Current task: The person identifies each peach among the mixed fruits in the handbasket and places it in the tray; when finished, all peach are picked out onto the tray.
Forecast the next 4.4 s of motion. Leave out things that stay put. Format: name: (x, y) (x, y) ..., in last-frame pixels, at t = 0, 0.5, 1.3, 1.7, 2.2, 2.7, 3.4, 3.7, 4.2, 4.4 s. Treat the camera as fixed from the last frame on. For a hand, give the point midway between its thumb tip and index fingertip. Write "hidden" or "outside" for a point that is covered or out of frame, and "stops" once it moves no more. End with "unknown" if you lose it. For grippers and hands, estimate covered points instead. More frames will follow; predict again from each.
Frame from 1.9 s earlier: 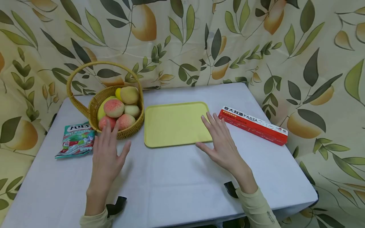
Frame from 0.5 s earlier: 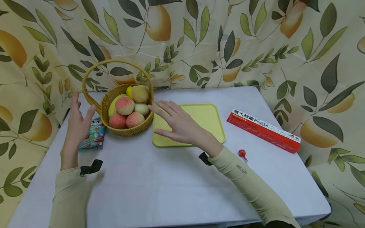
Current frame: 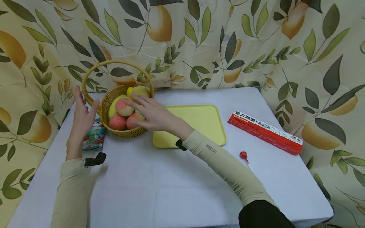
pink peach: (124, 107) (124, 107) (123, 108) (123, 108) (126, 108) (133, 110) (156, 111) (164, 111) stops
right hand: (134, 111) (127, 106) (122, 108) (123, 109) (127, 109) (134, 110) (158, 111) (166, 110) stops

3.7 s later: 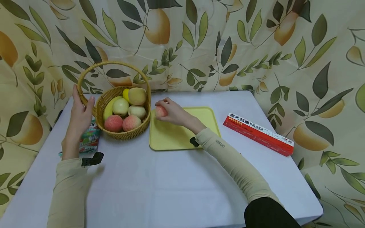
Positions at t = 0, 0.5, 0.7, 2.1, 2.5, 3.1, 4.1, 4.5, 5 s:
right hand: (163, 112) (163, 112) (162, 112) (163, 113) (157, 107) (134, 99) (139, 97) (138, 98) (137, 100)

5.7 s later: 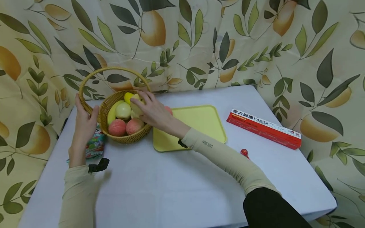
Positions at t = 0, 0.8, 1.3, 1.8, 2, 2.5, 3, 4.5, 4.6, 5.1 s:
yellow peach: (139, 104) (183, 111) (183, 111) (184, 113) stops
right hand: (143, 108) (186, 114) (186, 113) (186, 114) (186, 115) (186, 114) (185, 113) (137, 124) (138, 124) (139, 129)

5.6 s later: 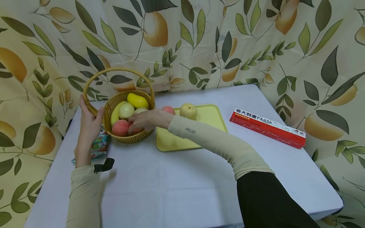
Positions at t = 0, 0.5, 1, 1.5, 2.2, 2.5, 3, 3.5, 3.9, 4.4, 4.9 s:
pink peach: (136, 127) (137, 124) (143, 116) (177, 110) (212, 111) (211, 111) stops
right hand: (144, 131) (145, 125) (150, 116) (185, 111) (218, 113) (217, 114) (216, 114) (214, 114) (215, 114) (208, 117) (171, 127)

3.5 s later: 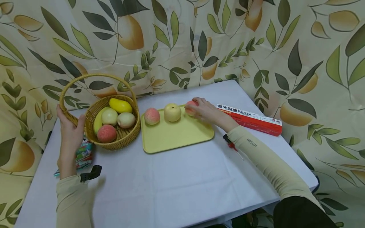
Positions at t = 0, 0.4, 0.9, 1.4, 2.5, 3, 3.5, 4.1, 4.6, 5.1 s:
pink peach: (107, 134) (107, 134) (107, 134) (107, 134) (107, 134) (103, 134) (106, 133) (113, 128) (120, 123) (147, 121)
right hand: (196, 112) (197, 112) (191, 115) (155, 128) (103, 132) (106, 134) (111, 135) (117, 130) (122, 126) (150, 124)

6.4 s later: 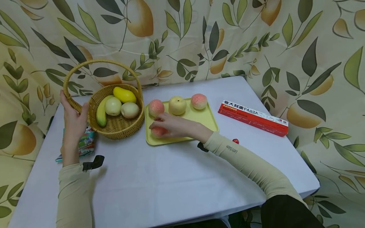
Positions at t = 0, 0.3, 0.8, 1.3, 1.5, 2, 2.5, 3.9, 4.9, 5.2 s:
pale greenish-white peach: (130, 110) (130, 110) (130, 110) (130, 110) (130, 110) (128, 111) (128, 111) (129, 110) (168, 109) (179, 113)
right hand: (162, 132) (162, 133) (162, 133) (148, 118) (139, 114) (128, 113) (128, 114) (130, 112) (169, 110) (181, 115)

